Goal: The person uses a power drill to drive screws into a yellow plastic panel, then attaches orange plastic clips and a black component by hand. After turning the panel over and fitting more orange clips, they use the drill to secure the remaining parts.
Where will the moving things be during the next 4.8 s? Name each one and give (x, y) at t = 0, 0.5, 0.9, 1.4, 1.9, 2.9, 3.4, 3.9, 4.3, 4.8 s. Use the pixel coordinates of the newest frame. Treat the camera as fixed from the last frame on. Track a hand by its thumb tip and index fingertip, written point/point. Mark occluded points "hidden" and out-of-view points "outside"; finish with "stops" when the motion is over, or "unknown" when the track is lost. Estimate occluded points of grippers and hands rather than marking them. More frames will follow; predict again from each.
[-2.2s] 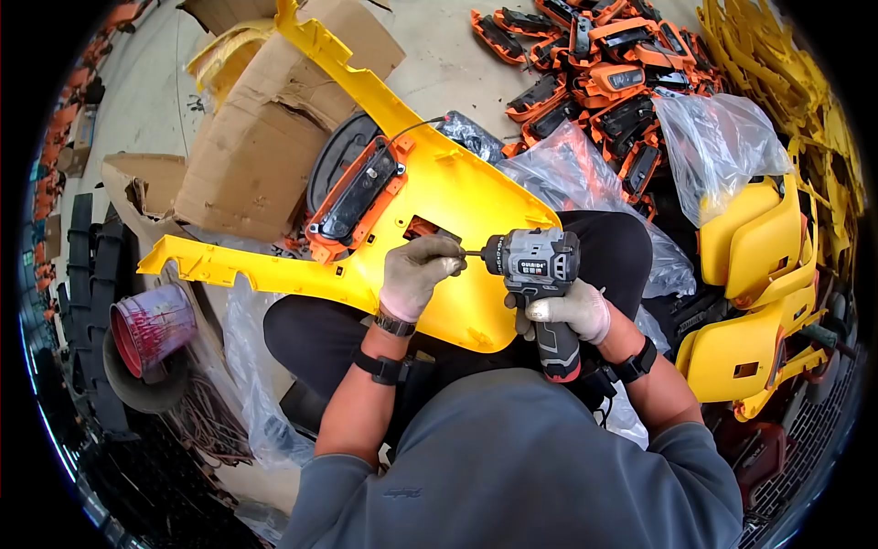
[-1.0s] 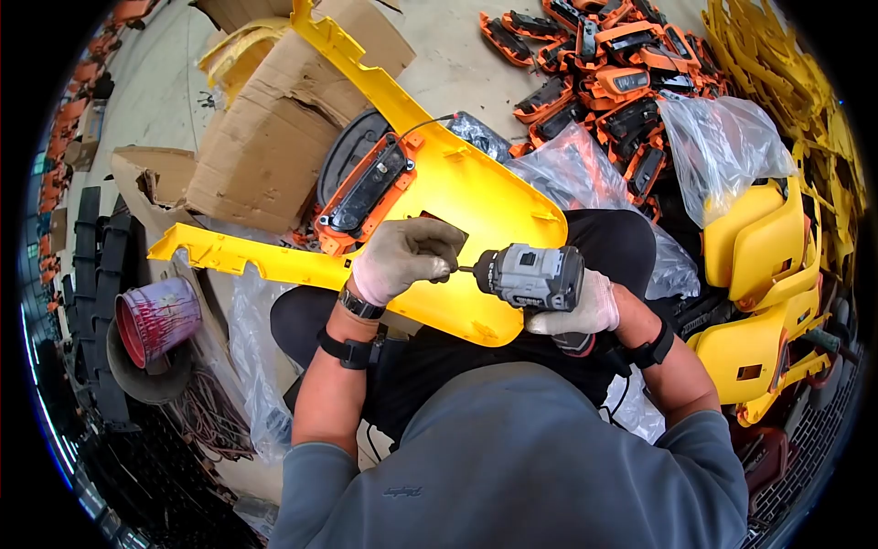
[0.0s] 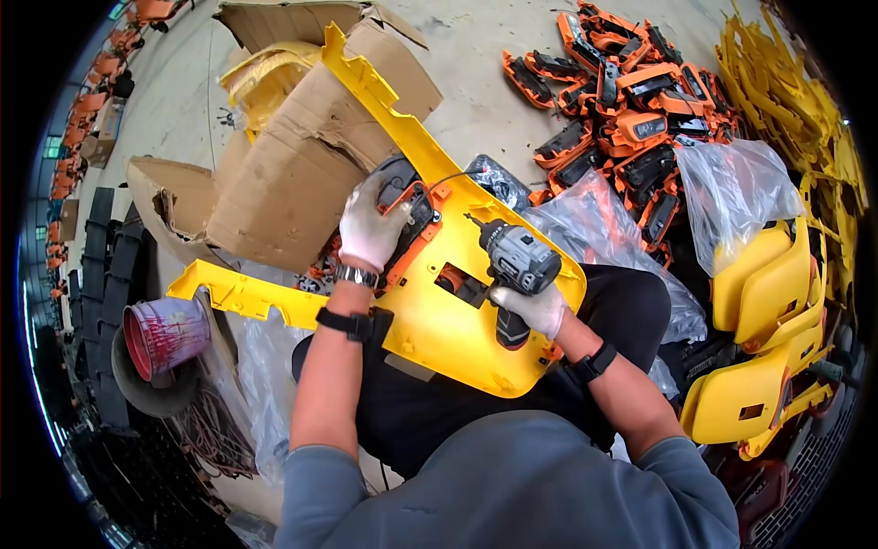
grey cordless drill: (519, 262) (489, 224) (486, 224) (484, 221) (488, 219) (529, 257) (541, 252) (538, 250) stops
yellow plastic panel with two long arms: (456, 264) (442, 258) (441, 263) (438, 262) (435, 254) (466, 263) (483, 263) stops
black lamp unit with orange frame: (409, 226) (410, 219) (409, 224) (410, 221) (411, 222) (445, 250) (457, 251) (455, 256) stops
left hand: (401, 204)/(379, 174) (414, 154)/(406, 148) (410, 152)/(409, 152) (413, 155)/(413, 153) (413, 153)/(415, 152) (456, 184)/(460, 173) (472, 187)/(476, 174) (465, 187)/(469, 178) stops
right hand: (494, 295)/(494, 259) (469, 248)/(470, 226) (467, 249)/(468, 228) (463, 246)/(467, 227) (467, 245)/(472, 224) (504, 290)/(501, 270) (517, 286)/(516, 267) (515, 281)/(512, 272) (512, 283)/(511, 267) (511, 288)/(509, 254)

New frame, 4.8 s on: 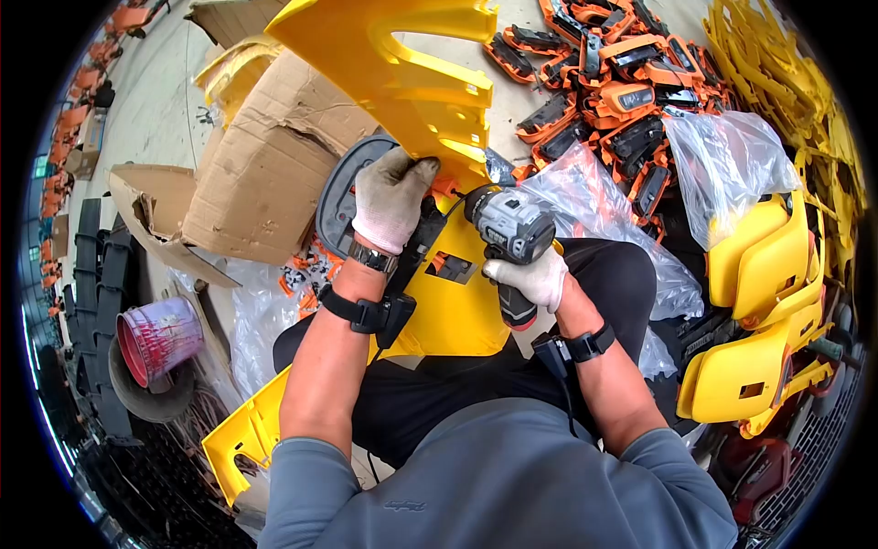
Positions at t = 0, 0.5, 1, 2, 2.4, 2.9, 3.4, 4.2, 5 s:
grey cordless drill: (512, 231) (501, 232) (494, 222) (495, 231) (484, 231) (487, 226) (493, 216) (486, 217) (528, 203)
yellow plastic panel with two long arms: (451, 247) (447, 248) (448, 251) (438, 263) (431, 265) (431, 262) (435, 263) (435, 266) (448, 261)
black lamp unit with orange frame: (420, 240) (417, 240) (407, 254) (390, 255) stops
left hand: (430, 165)/(434, 152) (426, 163)/(431, 150) (436, 198)/(425, 159) (431, 210)/(423, 181) (429, 211)/(426, 189) (433, 210)/(431, 185) (432, 214)/(424, 188) stops
right hand: (487, 268)/(485, 232) (483, 266)/(484, 235) (478, 257)/(476, 218) (478, 265)/(480, 225) (470, 265)/(470, 230) (470, 258)/(469, 219) (478, 254)/(471, 235) (472, 255)/(482, 223) (505, 223)/(517, 210)

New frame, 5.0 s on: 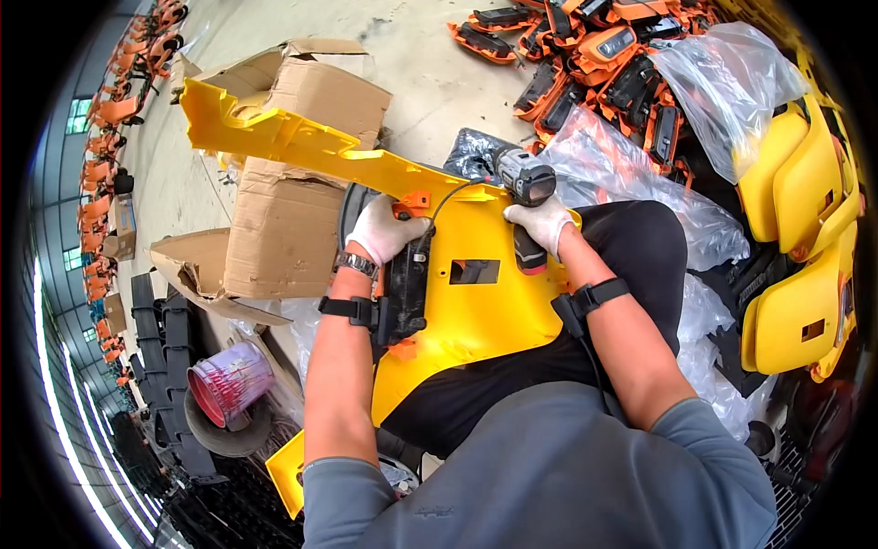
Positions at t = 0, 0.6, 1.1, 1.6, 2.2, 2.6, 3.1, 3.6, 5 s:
grey cordless drill: (525, 184) (501, 174) (482, 221) (436, 251) (444, 246) (475, 261) (440, 191) (435, 281) (442, 284)
yellow plastic panel with two long arms: (460, 261) (424, 247) (406, 268) (404, 255) (409, 257) (396, 258) (411, 268) (405, 251) (423, 253)
black lamp unit with orange frame: (407, 272) (372, 207) (372, 207) (372, 207) (372, 207) (372, 207) (372, 207) (372, 207) (375, 215)
left hand: (428, 222)/(416, 201) (326, 167)/(308, 156) (330, 366)/(329, 364) (372, 309)/(369, 306) (379, 304)/(378, 306) (317, 327)/(315, 321) (317, 290)/(313, 278) (308, 293)/(307, 290) (286, 249)/(293, 244)
right hand: (505, 211)/(519, 193) (483, 204)/(492, 188) (480, 242)/(473, 209) (451, 291)/(463, 255) (456, 284)/(455, 249) (478, 293)/(472, 272) (435, 224)/(437, 210) (470, 285)/(439, 247) (353, 266)/(327, 240)

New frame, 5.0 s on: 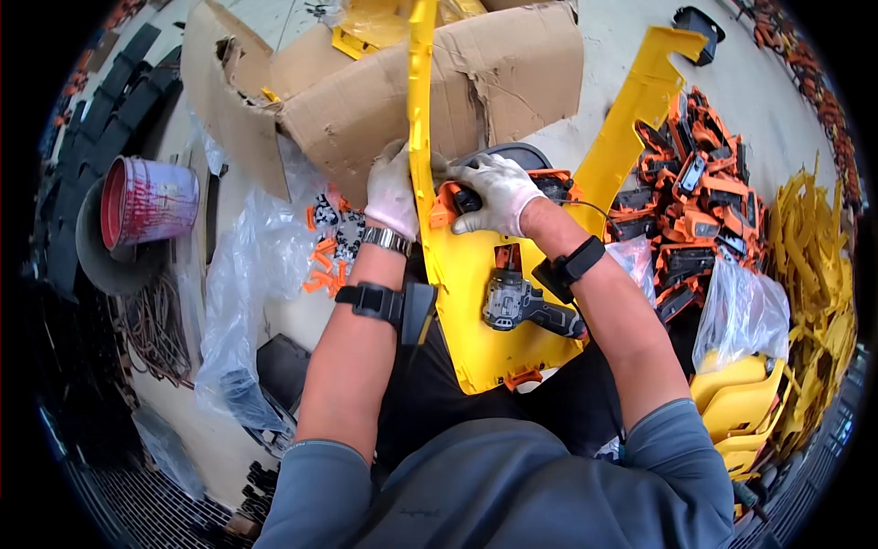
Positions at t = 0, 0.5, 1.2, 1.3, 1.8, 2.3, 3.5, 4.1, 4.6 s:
grey cordless drill: (519, 305) (519, 305) (519, 305) (519, 305) (530, 314) (597, 401) (563, 391) (572, 425) (546, 426)
yellow plastic panel with two long arms: (501, 258) (481, 272) (503, 251) stops
left hand: (414, 142)/(426, 145) (422, 148)/(432, 155) (364, 208)/(365, 199) (382, 250)/(379, 235) (458, 315)/(454, 292) (558, 399)/(561, 385) (559, 404)/(556, 382) (543, 416)/(544, 398) (518, 402)/(521, 371)
right hand: (461, 225)/(451, 174) (451, 232)/(447, 184) (526, 260)/(528, 221) (542, 312)/(545, 279) (541, 359)/(542, 311) (582, 455)/(577, 410) (551, 441)/(560, 393) (566, 457)/(551, 420) (548, 451)/(552, 408)

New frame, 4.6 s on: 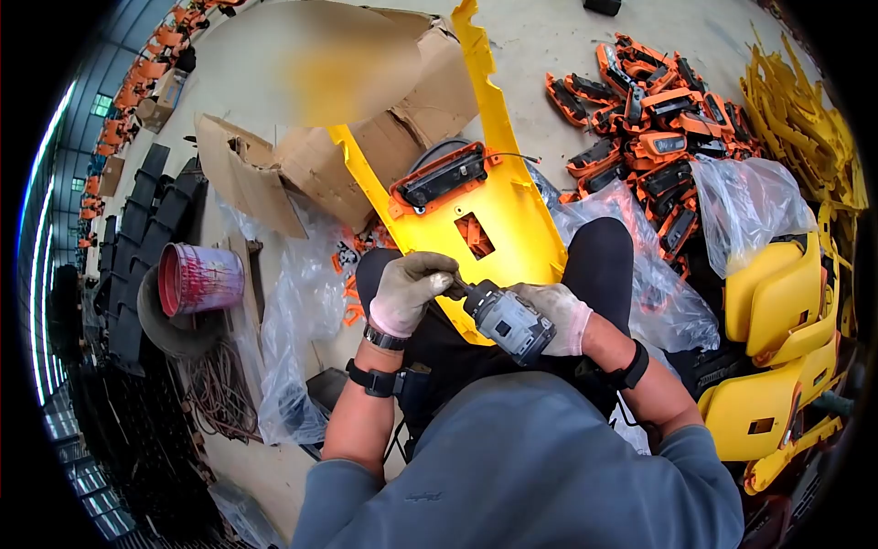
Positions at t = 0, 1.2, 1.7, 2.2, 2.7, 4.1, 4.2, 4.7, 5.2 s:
grey cordless drill: (510, 323) (421, 240) (420, 236) (410, 228) (407, 228) (536, 234) (528, 236) (496, 228) (492, 219)
yellow plastic panel with two long arms: (469, 231) (464, 223) (464, 220) (465, 210) (461, 208) (465, 226) stops
left hand: (446, 279)/(452, 264) (382, 220)/(376, 197) (382, 191)/(379, 187) (381, 190)/(380, 188) (378, 191)/(381, 190) (333, 277)/(333, 280) (343, 296)/(339, 297) (372, 276)/(373, 275) (380, 274)/(377, 275)
right hand: (516, 343)/(506, 301) (435, 254)/(441, 237) (434, 248)/(441, 236) (435, 241)/(438, 228) (435, 242)/(436, 230) (527, 254)/(522, 250) (525, 258)/(520, 255) (509, 253)/(519, 258) (504, 250)/(508, 252)

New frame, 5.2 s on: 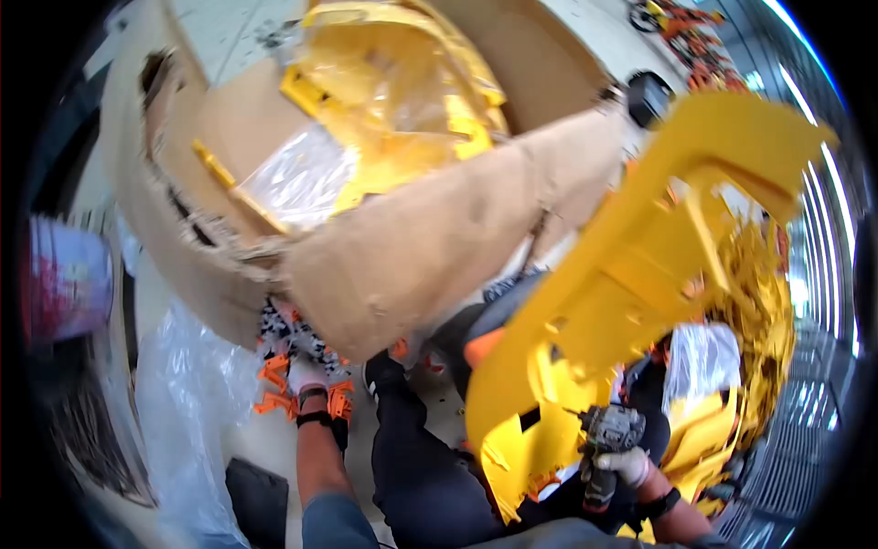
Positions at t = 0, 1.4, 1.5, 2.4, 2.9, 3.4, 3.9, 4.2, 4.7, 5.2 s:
grey cordless drill: (610, 436) (634, 439) (635, 440) (600, 446) (603, 440) (592, 405) (591, 403) (598, 409) (581, 414) (585, 417)
left hand: (314, 355)/(307, 352) (607, 410)/(606, 396) (609, 409)/(608, 397) (609, 413)/(606, 400) (596, 411)/(597, 401) (571, 396)/(556, 365) (531, 387)/(524, 367) (550, 396)/(543, 380) (271, 442)/(265, 431) (311, 346)/(308, 335)
right hand: (600, 461)/(585, 450) (622, 469)/(618, 436) (623, 469)/(619, 436) (596, 468)/(601, 437) (597, 467)/(590, 438) (578, 434)/(578, 405) (573, 425)/(569, 412) (582, 431)/(580, 415) (563, 435)/(559, 422) (566, 440)/(563, 424)

